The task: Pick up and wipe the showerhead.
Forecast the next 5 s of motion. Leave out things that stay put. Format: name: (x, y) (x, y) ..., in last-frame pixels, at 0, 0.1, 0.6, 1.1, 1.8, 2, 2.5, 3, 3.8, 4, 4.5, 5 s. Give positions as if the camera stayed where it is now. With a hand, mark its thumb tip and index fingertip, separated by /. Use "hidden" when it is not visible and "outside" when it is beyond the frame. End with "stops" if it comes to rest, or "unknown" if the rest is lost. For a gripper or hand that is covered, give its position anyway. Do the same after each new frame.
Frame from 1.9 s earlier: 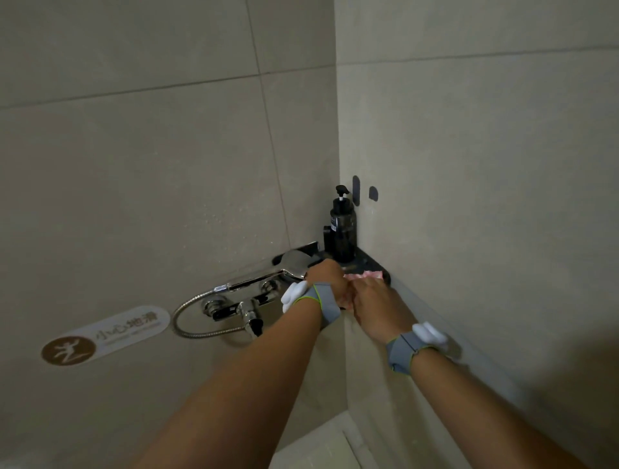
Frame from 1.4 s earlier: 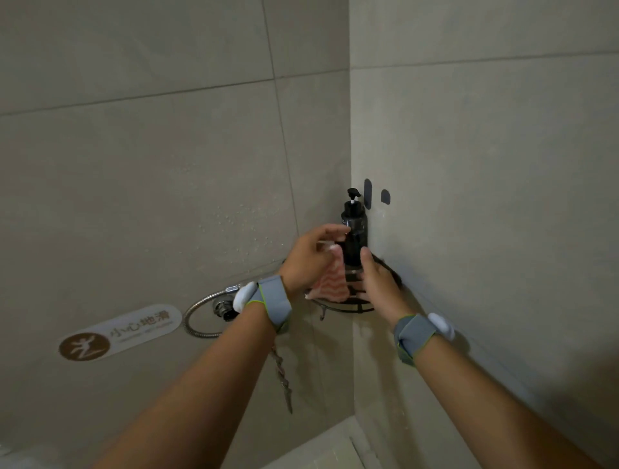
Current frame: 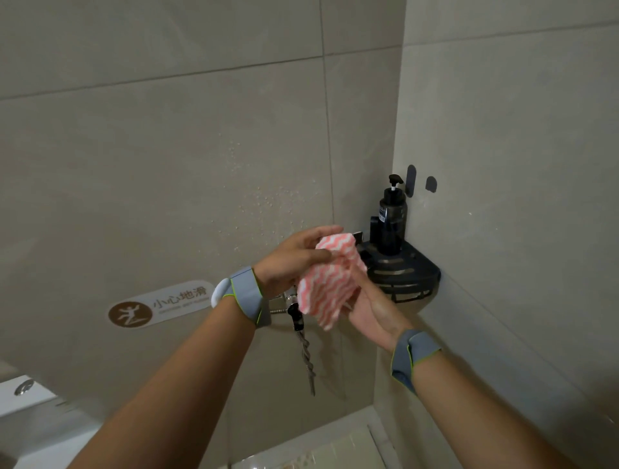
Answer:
pink and white zigzag cloth: (329, 278) (333, 273) (324, 292) (343, 298) (351, 303) (354, 299) (352, 222) (344, 225) (362, 223) (343, 246) (325, 254) (303, 257)
chrome handheld showerhead: (341, 252) (341, 252) (341, 252) (330, 255) (331, 257) (334, 256) (332, 275) (317, 258) (331, 226) (329, 224) (325, 226) (327, 230)
left hand: (332, 259)/(340, 234) (330, 254)/(333, 238) (306, 264)/(320, 245) (289, 276)/(281, 257) (290, 282)/(277, 290) (293, 282)/(281, 289) (294, 308)/(280, 307) (293, 298)/(279, 305) (303, 295)/(290, 300) (304, 302)/(292, 302) (302, 307)/(297, 309) (306, 309)/(295, 309)
right hand: (350, 262)/(331, 265) (353, 258)/(331, 259) (324, 266)/(302, 276) (363, 272)/(342, 283) (374, 277)/(348, 281) (377, 276)/(350, 280) (345, 235)/(345, 242) (334, 233)/(334, 214) (358, 223)/(356, 211) (340, 242)/(341, 249) (341, 246)/(321, 238) (312, 242)/(298, 250)

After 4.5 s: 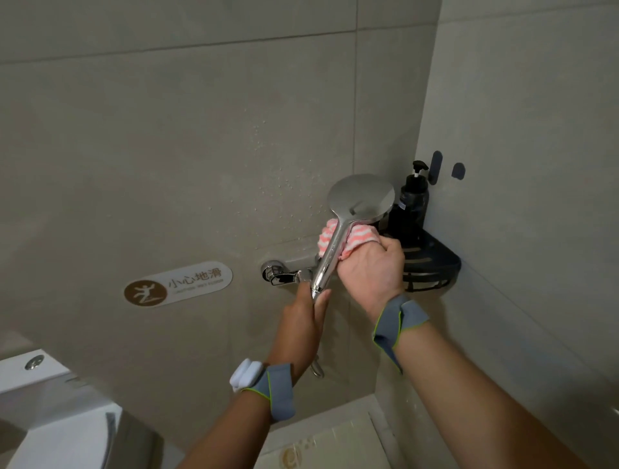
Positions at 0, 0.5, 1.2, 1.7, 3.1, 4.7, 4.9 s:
pink and white zigzag cloth: (352, 237) (327, 240) (310, 255) (304, 264) (321, 242) (323, 248) (322, 250)
chrome handheld showerhead: (355, 208) (358, 212) (346, 201) (334, 185) (305, 206) (294, 231) (291, 225)
left hand: (325, 290)/(319, 292) (329, 292)/(317, 292) (315, 279)/(321, 297) (314, 277)/(317, 282) (276, 196)/(291, 194) (273, 196)/(307, 200) (267, 193)/(294, 196)
right hand: (369, 229)/(348, 221) (337, 225)/(322, 233) (312, 246)/(308, 248) (303, 257)/(294, 263) (303, 236)/(304, 262) (322, 277)/(317, 262) (310, 265)/(310, 254)

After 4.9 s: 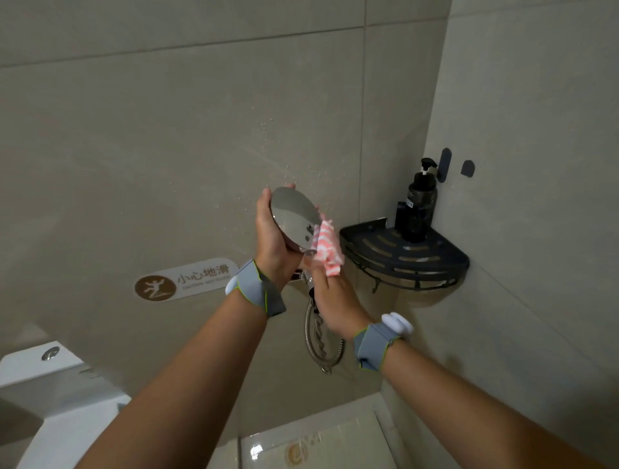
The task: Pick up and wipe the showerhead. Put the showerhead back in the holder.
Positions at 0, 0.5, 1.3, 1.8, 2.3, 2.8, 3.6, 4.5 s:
pink and white zigzag cloth: (327, 248) (321, 264) (312, 303) (327, 308) (316, 275) (342, 240) (338, 241) (320, 243)
chrome handheld showerhead: (296, 222) (280, 224) (276, 221) (296, 200) (327, 222) (381, 206) (364, 175) (381, 16)
left hand: (273, 191)/(300, 194) (250, 196)/(274, 195) (239, 177)/(265, 196) (281, 194)/(277, 186) (304, 224)/(297, 215) (341, 299)/(342, 300) (336, 279)/(325, 278) (379, 19)/(364, 19)
right hand: (315, 263)/(315, 251) (328, 260)/(309, 249) (305, 297)/(297, 303) (315, 280)/(311, 292) (314, 255)/(312, 261) (359, 221)/(346, 228) (319, 241)/(311, 242) (312, 232)/(314, 245)

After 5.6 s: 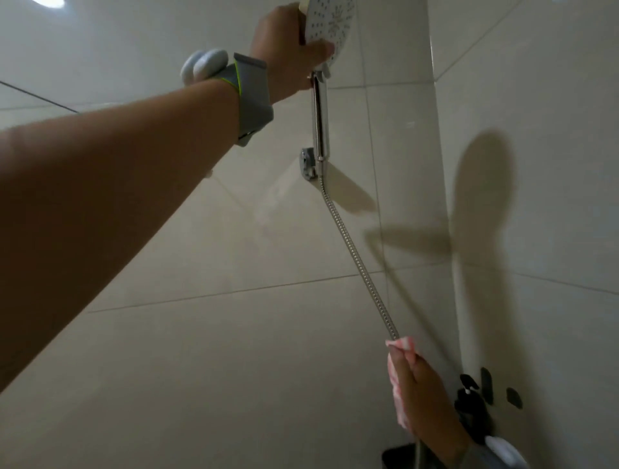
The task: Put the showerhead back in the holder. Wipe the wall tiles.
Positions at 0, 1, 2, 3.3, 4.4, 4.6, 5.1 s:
pink and white zigzag cloth: (399, 372) (373, 360) outside outside (327, 338) (324, 313) (315, 353)
chrome handheld showerhead: (325, 44) (322, 28) (312, 150) hidden hidden hidden hidden
left hand: (324, 43)/(313, 24) (319, 53)/(313, 38) (356, 460)/(348, 435) outside/(320, 446) (260, 309)/(274, 284) (257, 301)/(269, 278) (258, 303)/(267, 280)
right hand: (389, 346)/(384, 361) (368, 359)/(362, 357) (370, 435)/(328, 465) outside (299, 348)/(323, 335) (288, 330)/(311, 319) (283, 378)/(301, 362)

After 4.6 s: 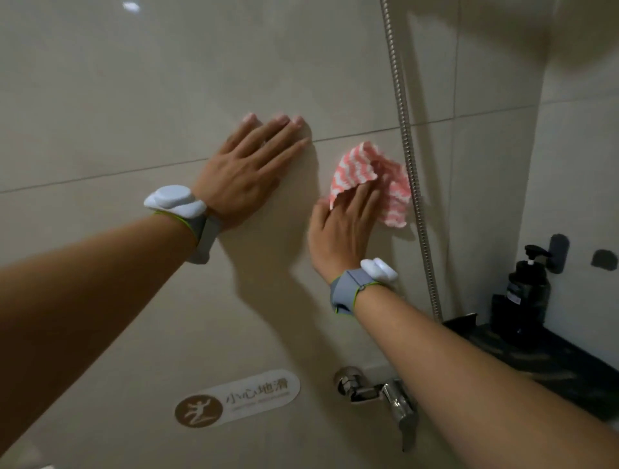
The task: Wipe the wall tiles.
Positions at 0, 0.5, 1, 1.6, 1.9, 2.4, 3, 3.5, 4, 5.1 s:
pink and white zigzag cloth: (371, 182) (355, 236) (325, 286) (437, 274) (367, 332) (342, 280) (198, 337) (196, 326) (342, 294) hidden
left hand: (279, 167)/(296, 130) (282, 168)/(296, 130) (311, 199)/(339, 172) (339, 216)/(361, 192) (342, 215)/(363, 192) (340, 216)/(362, 194) (259, 208)/(277, 192) (253, 215)/(276, 194) (261, 217)/(279, 190) (314, 247)/(333, 222)
right hand: (325, 206)/(349, 194) (318, 267)/(334, 249) (290, 315)/(307, 286) (402, 269)/(430, 274) (329, 324)/(347, 330) (296, 292)/(333, 272) (202, 375)/(176, 345) (181, 358)/(163, 322) (302, 321)/(326, 299) unknown

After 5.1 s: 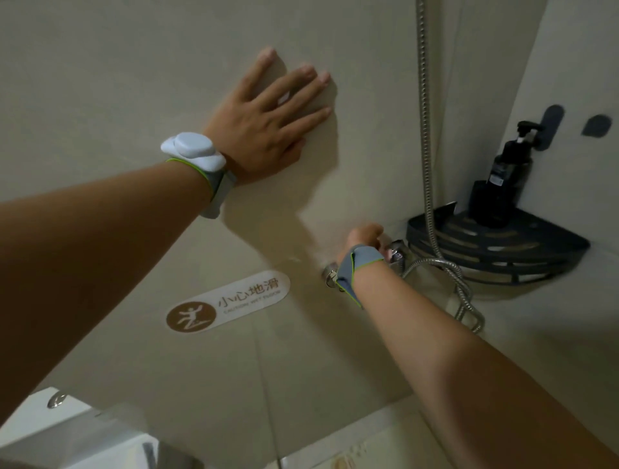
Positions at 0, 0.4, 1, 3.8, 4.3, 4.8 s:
pink and white zigzag cloth: hidden hidden (398, 236) hidden (374, 310) (331, 322)
left hand: (301, 128)/(322, 93) (301, 128)/(321, 93) (303, 128)/(323, 94) (303, 137)/(324, 106) (338, 198)/(358, 174) (339, 194)/(358, 172)

